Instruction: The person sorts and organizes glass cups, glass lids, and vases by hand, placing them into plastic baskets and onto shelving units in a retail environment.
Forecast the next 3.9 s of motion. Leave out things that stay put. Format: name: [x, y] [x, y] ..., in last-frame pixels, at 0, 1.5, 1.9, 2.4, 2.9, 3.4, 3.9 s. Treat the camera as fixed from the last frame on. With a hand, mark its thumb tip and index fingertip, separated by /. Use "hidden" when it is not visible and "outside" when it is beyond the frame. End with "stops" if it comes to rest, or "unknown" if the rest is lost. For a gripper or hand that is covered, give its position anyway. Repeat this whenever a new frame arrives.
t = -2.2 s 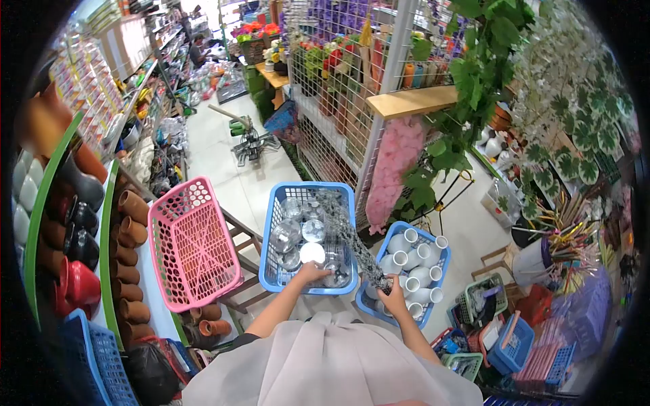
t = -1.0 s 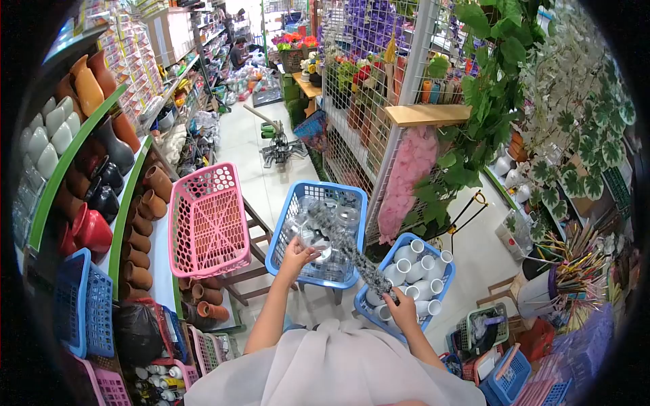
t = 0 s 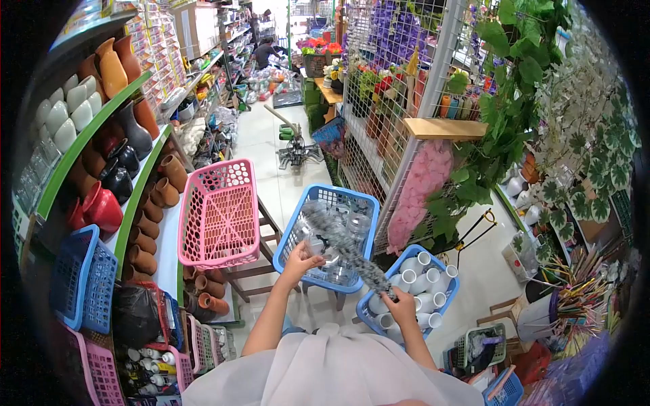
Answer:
grey fluffy duster: [347, 251] [345, 251] [334, 264] [335, 261] [331, 279] [352, 263] [342, 272]
round clear glass holder: [313, 245] [307, 235] [303, 239] [302, 243] [297, 240] stops
left hand: [320, 254]/[316, 243] [298, 239]/[304, 235] [296, 238]/[304, 234] [298, 238]/[311, 234] [270, 229]/[302, 224] [276, 224]/[299, 218] [278, 226]/[299, 219]
right hand: [380, 297]/[389, 290] [372, 303]/[376, 300] [376, 305]/[383, 296] [374, 304]/[383, 294] [377, 312]/[385, 301] [389, 304]/[398, 296] [382, 309]/[390, 301]

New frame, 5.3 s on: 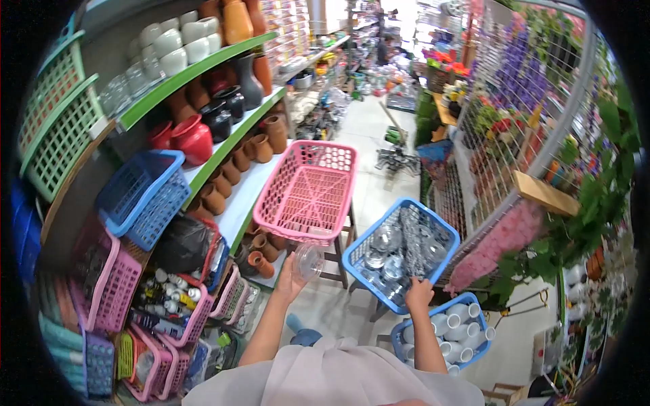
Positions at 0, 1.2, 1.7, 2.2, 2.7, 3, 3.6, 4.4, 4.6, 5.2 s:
round clear glass holder: [309, 262] [97, 263] [77, 251] [84, 247] [93, 244] [79, 246] hidden hidden hidden hidden
left hand: [291, 252]/[308, 245] [75, 300]/[67, 292] [83, 294]/[81, 293] [82, 293]/[81, 293] [81, 293]/[79, 293] [80, 293]/[79, 293] [87, 288]/[81, 278] [368, 284]/[370, 276] [380, 272]/[381, 265] [386, 246]/[396, 225]
right hand: [413, 288]/[413, 279] [102, 282]/[95, 247] [75, 263]/[72, 233] [84, 258]/[78, 237] [92, 253]/[85, 237] [79, 249]/[75, 238] [158, 281]/[163, 274] [404, 306]/[405, 303] [409, 295]/[415, 291] [419, 280]/[432, 276]

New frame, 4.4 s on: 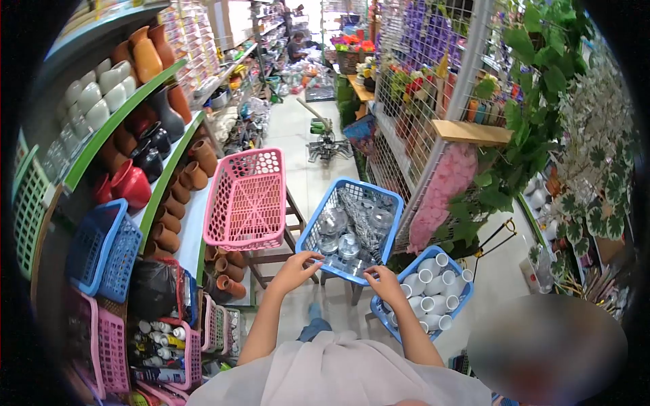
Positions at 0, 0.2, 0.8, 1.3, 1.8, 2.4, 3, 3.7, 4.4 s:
grey fluffy duster: [361, 221] [361, 221] [363, 214] [377, 206] [375, 208] [377, 205] [367, 223] [367, 275] [363, 294]
round clear glass holder: [331, 222] [331, 222] [331, 222] [331, 222] [338, 216] [345, 204] [338, 200] [330, 238] [320, 254]
left hand: [321, 265]/[321, 258] [330, 252]/[330, 245] [333, 228]/[335, 205] [353, 246]/[368, 229] [345, 220]/[346, 208] [344, 214]/[339, 194] [329, 189]/[343, 191] [323, 234]/[337, 228] [314, 260]/[314, 245]
right hand: [365, 275]/[366, 273] [368, 265]/[373, 259] [374, 248]/[386, 240] [380, 248]/[391, 242] [375, 250]/[387, 244] [376, 248]/[389, 242] [377, 273]/[386, 268] [391, 321]/[397, 318] [396, 337]/[405, 331]

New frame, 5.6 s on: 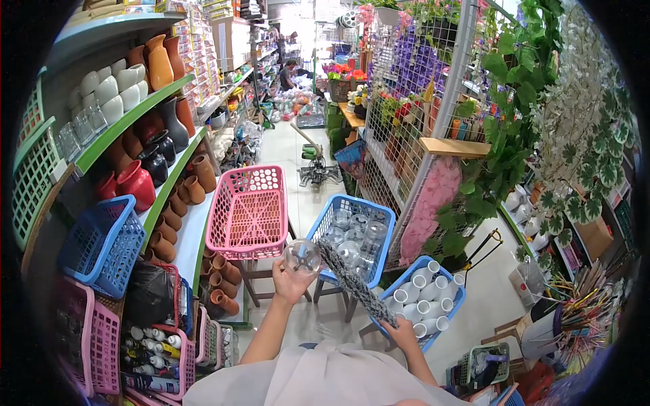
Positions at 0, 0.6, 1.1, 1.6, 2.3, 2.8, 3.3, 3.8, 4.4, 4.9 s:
grey fluffy duster: [354, 283] [355, 277] [357, 270] [343, 275] [319, 283] [367, 231] [355, 235] stops
round clear glass holder: [302, 258] [302, 248] [299, 251] [305, 249] [309, 258] [298, 267] [267, 273] [196, 292] [66, 300] [64, 294]
left hand: [282, 256]/[300, 244] [290, 249]/[300, 237] [303, 255]/[293, 241] [284, 248]/[313, 243] [288, 254]/[315, 249] [279, 265]/[306, 267] [254, 276]/[270, 271] [204, 308]/[188, 289] unknown
right hand: [381, 323]/[387, 321] [376, 325]/[382, 322] [375, 320]/[382, 314] [374, 318]/[379, 312] [360, 315]/[366, 304] [376, 260]/[386, 246] [317, 265]/[318, 248] [208, 315]/[190, 272] [75, 316]/[56, 273] [74, 302]/[54, 285]

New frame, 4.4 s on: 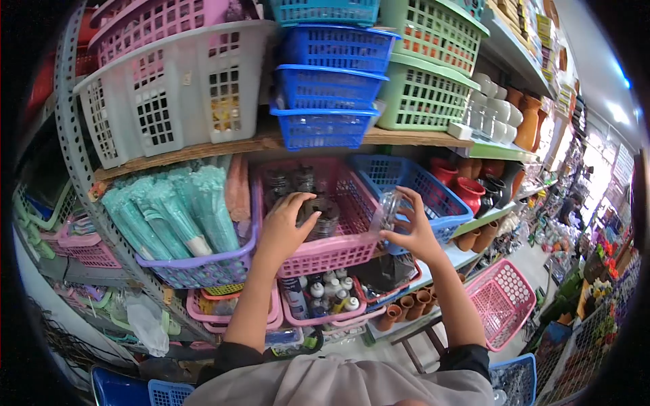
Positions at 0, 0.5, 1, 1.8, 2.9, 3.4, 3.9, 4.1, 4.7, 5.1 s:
grey fluffy duster: [513, 394] [513, 394] [513, 394] [513, 394] [513, 394] [513, 394] [513, 394] [517, 392] [527, 401] [531, 398]
round clear glass holder: [387, 214] [337, 180] hidden hidden hidden hidden hidden hidden hidden hidden
round clear glass holder: hidden hidden hidden hidden hidden hidden hidden hidden [489, 378] [524, 375]
left hand: [316, 214]/[311, 196] [320, 226]/[310, 212] [321, 227]/[312, 211] [322, 227]/[313, 209] [363, 227]/[364, 215] [498, 380]/[502, 374] [497, 388]/[499, 383] [494, 386]/[500, 381] [480, 385]/[496, 381] [528, 376]/[525, 374]
right hand: [382, 234]/[401, 188] [341, 197]/[335, 163] [316, 179]/[313, 155] [311, 189]/[311, 170] [433, 288]/[434, 277] [501, 401]/[501, 399] outside outside outside outside

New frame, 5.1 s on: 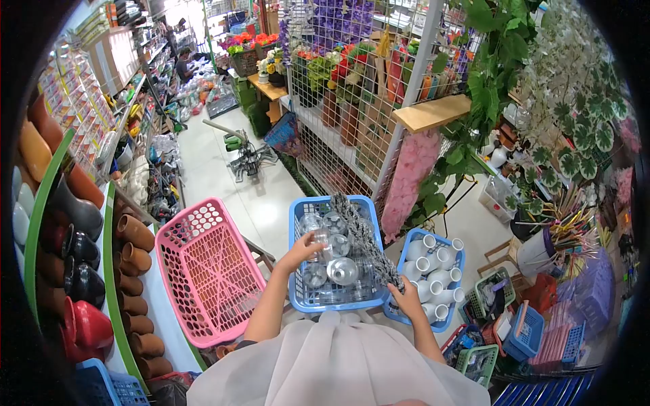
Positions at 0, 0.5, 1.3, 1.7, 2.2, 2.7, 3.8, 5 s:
grey fluffy duster: [366, 242] [353, 251] [369, 247] [360, 251] [363, 253] [354, 255] [340, 231] [338, 244]
round clear glass holder: [321, 245] [309, 229] [306, 232] [311, 241] [300, 227] [296, 223] [309, 226] [274, 287]
left hand: [325, 245]/[319, 235] [303, 224]/[313, 222] [301, 229]/[305, 217] [321, 258]/[312, 230] [286, 230]/[297, 205] [277, 221]/[286, 210] [288, 223]/[320, 224] [248, 294]/[272, 275]
right hand: [389, 286]/[392, 277] [391, 290]/[396, 282] [401, 288]/[408, 283] [400, 286]/[406, 282] [395, 293]/[400, 290] [386, 296]/[390, 292] [367, 280]/[376, 275] [358, 275]/[360, 261]

